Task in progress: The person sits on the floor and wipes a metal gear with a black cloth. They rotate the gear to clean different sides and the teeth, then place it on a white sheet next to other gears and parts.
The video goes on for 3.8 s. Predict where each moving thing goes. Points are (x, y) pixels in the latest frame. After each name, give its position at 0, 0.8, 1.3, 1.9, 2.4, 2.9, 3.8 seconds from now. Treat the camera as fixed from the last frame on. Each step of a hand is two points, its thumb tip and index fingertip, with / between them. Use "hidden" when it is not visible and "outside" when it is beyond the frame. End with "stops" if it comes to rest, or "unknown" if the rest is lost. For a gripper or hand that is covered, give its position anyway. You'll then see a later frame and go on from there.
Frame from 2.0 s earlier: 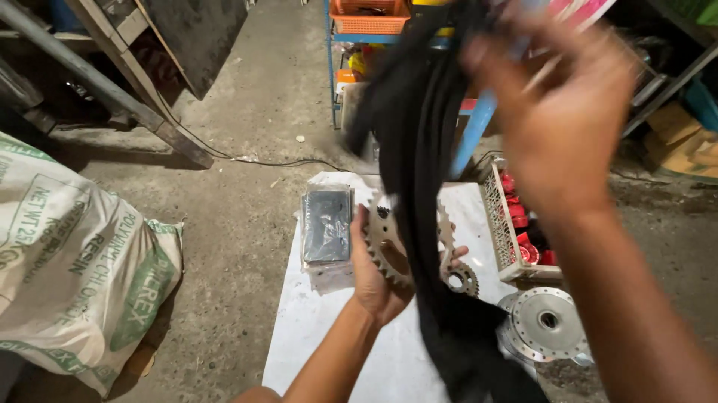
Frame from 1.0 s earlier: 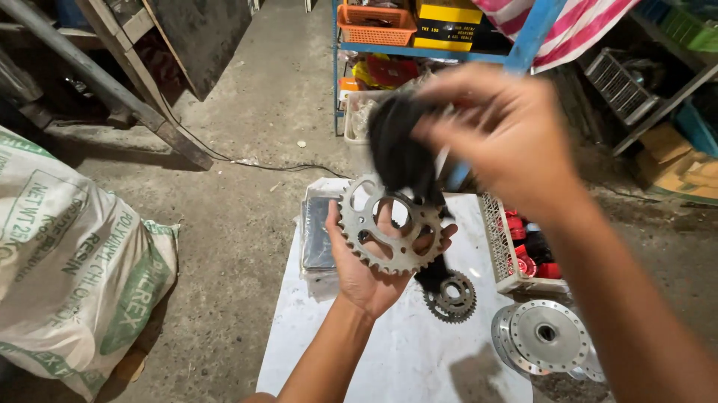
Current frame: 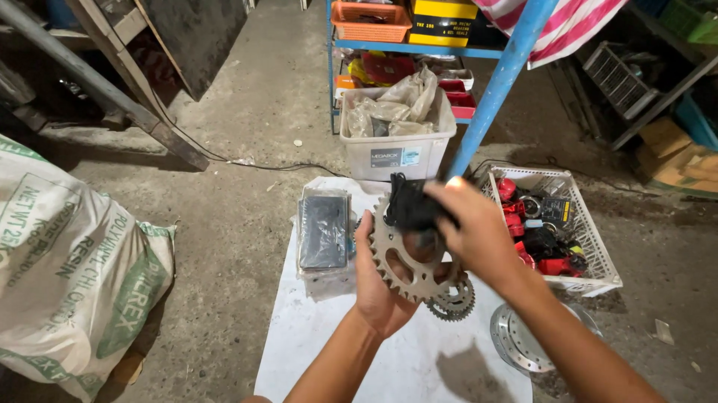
large silver sprocket: (416, 249) (393, 249) (428, 260) (429, 263) (415, 260) (416, 263) (424, 269)
black cloth: (415, 206) (416, 237) (446, 233) (448, 235) (416, 254) (418, 256) (443, 241)
left hand: (365, 213)/(429, 206) (351, 213)/(407, 197) (389, 231)/(442, 219) (394, 236)/(437, 218) (378, 232)/(433, 234) (380, 234)/(428, 241) (383, 236)/(436, 226)
right hand: (441, 220)/(426, 187) (433, 238)/(430, 203) (443, 251)/(443, 217) (446, 247)/(452, 230) (414, 275)/(416, 244) (408, 281)/(412, 255) (439, 255)/(440, 233)

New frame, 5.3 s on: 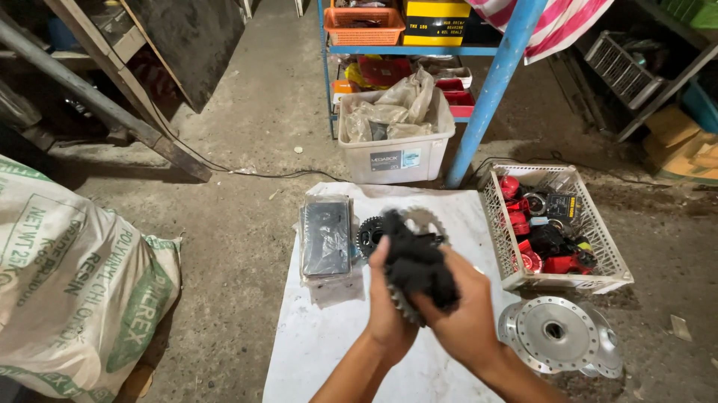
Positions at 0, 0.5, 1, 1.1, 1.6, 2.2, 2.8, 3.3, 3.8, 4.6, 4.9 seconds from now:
large silver sprocket: (415, 266) (417, 273) (416, 261) (410, 256) (435, 280) (389, 247) (410, 303) (411, 302) (422, 309) stops
black cloth: (416, 264) (443, 242) (410, 261) (396, 285) (480, 231) (373, 303) (482, 234) (462, 262) (465, 269) (460, 259) (455, 262)
left hand: (380, 242)/(440, 243) (371, 244)/(428, 219) (376, 240)/(430, 246) (365, 241)/(415, 249) (403, 262)/(442, 240) (346, 237)/(398, 222) (354, 274)/(428, 263) (372, 280)/(427, 268) (382, 279)/(448, 273) (378, 272)/(451, 276) (375, 276)/(445, 271)
right hand: (411, 296)/(410, 261) (444, 261)/(446, 233) (409, 291)/(412, 255) (406, 316)/(403, 275) (477, 237)/(479, 227) (390, 333)/(380, 293) (476, 237)/(479, 220) (490, 230)/(437, 237) (454, 276)/(446, 249) (451, 247)/(441, 246) (442, 287)/(443, 251)

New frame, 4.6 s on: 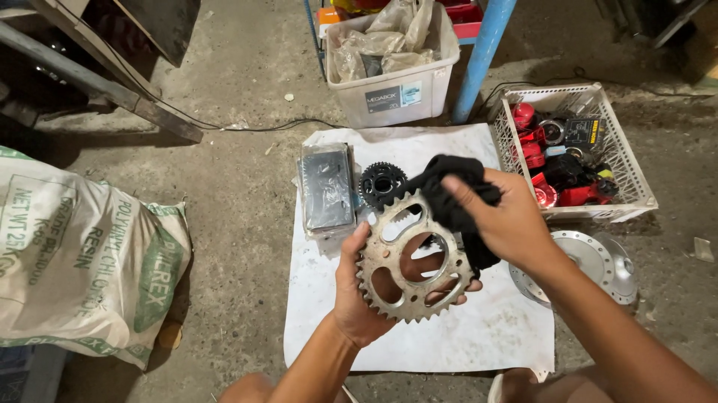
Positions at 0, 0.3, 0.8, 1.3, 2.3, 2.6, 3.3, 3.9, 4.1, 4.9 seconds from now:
large silver sprocket: (415, 257) (411, 259) (415, 262) (415, 241) (414, 250) (414, 252) (415, 262) (413, 273) (411, 274) (416, 236)
black cloth: (458, 199) (452, 203) (456, 201) (465, 185) (472, 212) (475, 213) (465, 216) (432, 223) (438, 213) (471, 198)
left hand: (364, 223)/(447, 219) (360, 228)/(439, 215) (368, 230)/(443, 217) (348, 206)/(415, 197) (395, 235)/(414, 257) (394, 232)/(410, 257) (408, 227)/(412, 282) (408, 258)/(402, 289) (397, 244)/(409, 288) (371, 209)/(418, 204)
right hand: (446, 187)/(436, 186) (437, 231)/(439, 191) (455, 180)/(447, 201) (463, 172)/(461, 187) (444, 226)/(446, 179) (457, 183)/(463, 202) (437, 208)/(446, 203) (426, 253)/(424, 225) (422, 219)/(417, 197) (443, 174)/(450, 181)

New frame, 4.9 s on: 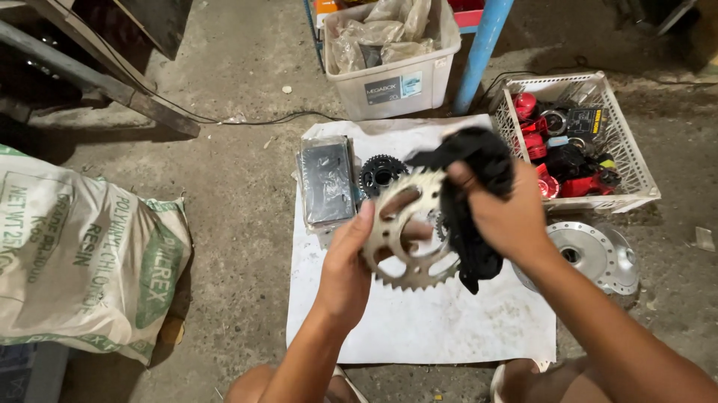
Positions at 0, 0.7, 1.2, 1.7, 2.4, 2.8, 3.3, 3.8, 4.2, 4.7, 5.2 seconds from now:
large silver sprocket: (415, 229) (410, 244) (404, 246) (405, 236) (409, 236) (411, 242) (404, 242) (407, 242) (406, 242) (410, 231) (403, 240)
black cloth: (471, 190) (423, 208) (432, 216) (451, 217) (451, 181) (425, 212) (420, 217) (420, 217) (417, 217) (447, 185) (433, 212)
left hand: (369, 203)/(417, 197) (403, 229)/(415, 238) (392, 226)/(412, 230) (375, 210)/(412, 233) (401, 225)/(412, 256) (401, 234)/(392, 273) (397, 234)/(398, 261) (398, 234)/(399, 257) (398, 233)/(401, 253) (407, 226)/(417, 218) (389, 229)/(403, 231)
right hand: (443, 166)/(449, 173) (420, 233)/(422, 158) (447, 211)/(435, 177) (435, 204)/(441, 188) (465, 174)/(472, 138) (440, 225)/(421, 177) (441, 232)/(418, 181) (437, 228)/(416, 192) (428, 222)/(416, 192) (476, 192)/(484, 162) (451, 214)/(437, 201)

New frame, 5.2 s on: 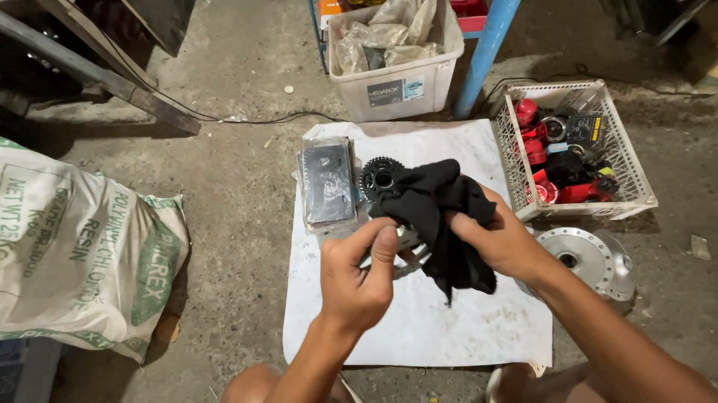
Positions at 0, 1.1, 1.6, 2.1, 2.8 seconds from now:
large silver sprocket: (409, 244) (407, 238) (408, 238) (404, 240) (391, 236)
black cloth: (438, 216) (430, 210) (440, 194) (434, 209) (468, 178)
left hand: (396, 232)/(410, 235) (386, 216)/(409, 228) (387, 220)/(411, 220) (381, 218)/(406, 223) (343, 204)/(377, 200)
right hand: (456, 219)/(442, 205) (445, 220)/(431, 185) (453, 196)/(445, 184) (448, 216)/(444, 200) (477, 183)/(489, 160)

